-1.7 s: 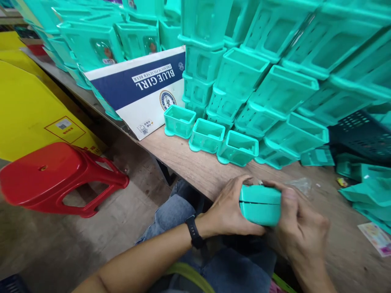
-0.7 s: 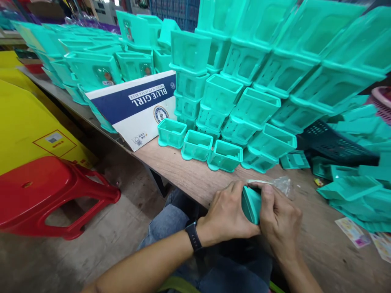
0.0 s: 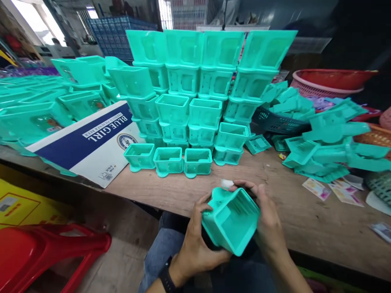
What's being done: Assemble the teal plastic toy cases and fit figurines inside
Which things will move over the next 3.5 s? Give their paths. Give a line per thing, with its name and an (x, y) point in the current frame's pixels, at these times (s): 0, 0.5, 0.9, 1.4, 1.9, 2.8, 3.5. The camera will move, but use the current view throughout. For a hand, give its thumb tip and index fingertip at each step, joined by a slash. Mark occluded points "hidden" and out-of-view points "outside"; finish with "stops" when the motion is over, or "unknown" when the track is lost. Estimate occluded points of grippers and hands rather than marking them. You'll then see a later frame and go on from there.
teal plastic toy case: (232, 220) (252, 236) (226, 196) (225, 206) (225, 198) (229, 171) (228, 171)
teal case front half: (257, 144) (257, 144) (257, 144) (257, 144) (257, 144) (256, 149) (285, 218)
left hand: (232, 248)/(215, 210) (237, 225)/(233, 199) (229, 211)/(216, 182) (237, 223)/(229, 190) (229, 210)/(227, 186) (219, 172)/(227, 171) (273, 211)/(284, 186)
right hand: (257, 182)/(233, 184) (246, 184)/(225, 197) (228, 184)/(226, 174) (225, 182)/(223, 193) (218, 181)/(217, 174) (250, 151)/(252, 150) (316, 231)/(298, 233)

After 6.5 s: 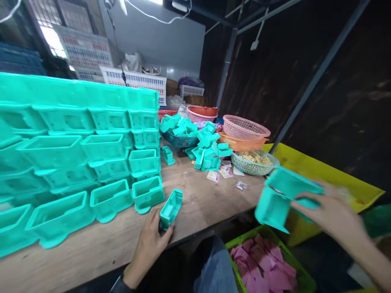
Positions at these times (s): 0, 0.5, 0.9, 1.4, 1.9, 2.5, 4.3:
teal case front half: (171, 208) (172, 209) (173, 208) (174, 209) (174, 208) (175, 207) (168, 216)
teal case half shell: hidden (226, 175) (224, 174) (222, 174) (222, 179) (167, 169) (167, 169)
teal case half shell: hidden (221, 187) (220, 184) (220, 184) (220, 184) (220, 184) (219, 177)
left hand: (171, 220)/(169, 208) (173, 221)/(170, 213) (176, 222)/(170, 220) (177, 223)/(170, 223) (179, 226)/(170, 223) (185, 233)/(172, 186) (177, 232)/(164, 199)

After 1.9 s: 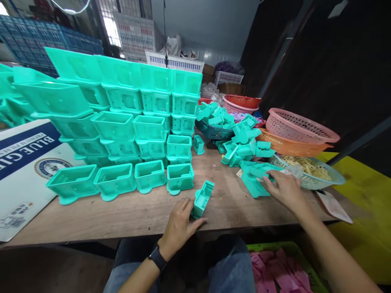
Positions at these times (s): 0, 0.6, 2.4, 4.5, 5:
teal case front half: (202, 199) (204, 198) (195, 204) hidden (197, 208)
teal case back half: hidden hidden hidden (211, 202) (214, 211)
teal case half shell: (255, 181) (197, 158) stops
teal case half shell: (264, 169) (264, 169) (254, 176) (253, 169) (253, 169)
left hand: (206, 217)/(197, 212) (212, 226)/(202, 176) (202, 221)/(192, 187) unknown
right hand: (262, 179)/(260, 179) (240, 206)/(237, 182) (257, 196)/(252, 194) (210, 222)/(207, 185) (214, 233)/(213, 190)

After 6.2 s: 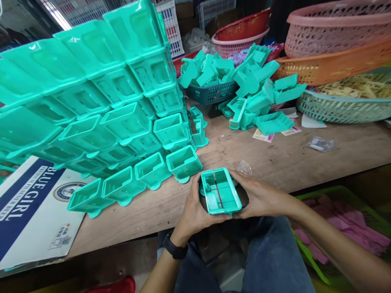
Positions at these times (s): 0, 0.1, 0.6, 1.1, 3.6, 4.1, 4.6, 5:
teal case front half: (211, 193) (211, 192) (212, 192) (212, 194) (215, 200) (212, 196) stops
left hand: (232, 219)/(202, 172) (232, 218)/(202, 172) (232, 219)/(203, 173) (234, 219)/(204, 173) (225, 208)/(208, 170) (230, 210)/(209, 171) (231, 218)/(204, 172) (235, 220)/(204, 171)
right hand: (233, 216)/(219, 168) (233, 216)/(217, 169) (231, 215)/(218, 169) (229, 216)/(218, 167) (239, 212)/(226, 175) unknown

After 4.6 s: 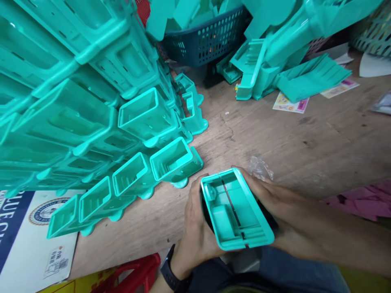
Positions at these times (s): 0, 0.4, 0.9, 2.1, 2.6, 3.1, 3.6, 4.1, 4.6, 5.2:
teal case front half: (220, 213) (221, 211) (218, 205) (210, 216) (213, 213) (221, 202) (221, 200) (222, 197) (217, 206) (218, 207)
teal case back half: (247, 207) (248, 204) (245, 199) (236, 221) (241, 222) (245, 221) (243, 220) (238, 221) (234, 231) (233, 238)
left hand: (250, 242)/(205, 176) (258, 246)/(206, 175) (257, 254)/(210, 172) (283, 285)/(204, 197) (253, 249)/(204, 191) (240, 250)/(208, 199) (238, 243)/(199, 194) (239, 247)/(202, 188) (238, 252)/(195, 196) (248, 252)/(203, 196)
right hand: (238, 230)/(219, 183) (242, 226)/(219, 180) (231, 219)/(219, 176) unknown

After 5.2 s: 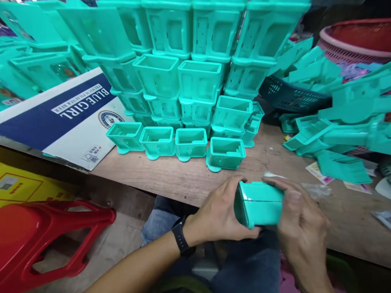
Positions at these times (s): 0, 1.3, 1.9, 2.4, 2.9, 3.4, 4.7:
teal case front half: (260, 192) (266, 208) (266, 210) (257, 213) (263, 214) (261, 219) (270, 177)
teal case back half: (261, 213) (281, 236) (269, 236) (257, 235) (267, 245) (262, 248) (287, 170)
left hand: (259, 230)/(252, 181) (274, 271)/(237, 192) (270, 257)/(266, 197) (267, 254)/(260, 206) (253, 251)/(254, 211) (254, 254)/(255, 211) (247, 213)/(255, 192)
right hand: (284, 192)/(261, 181) (333, 208)/(268, 191) (309, 214)/(263, 188) (293, 210)/(252, 201) (330, 229)/(272, 200) (341, 234)/(266, 207) (284, 184)/(284, 182)

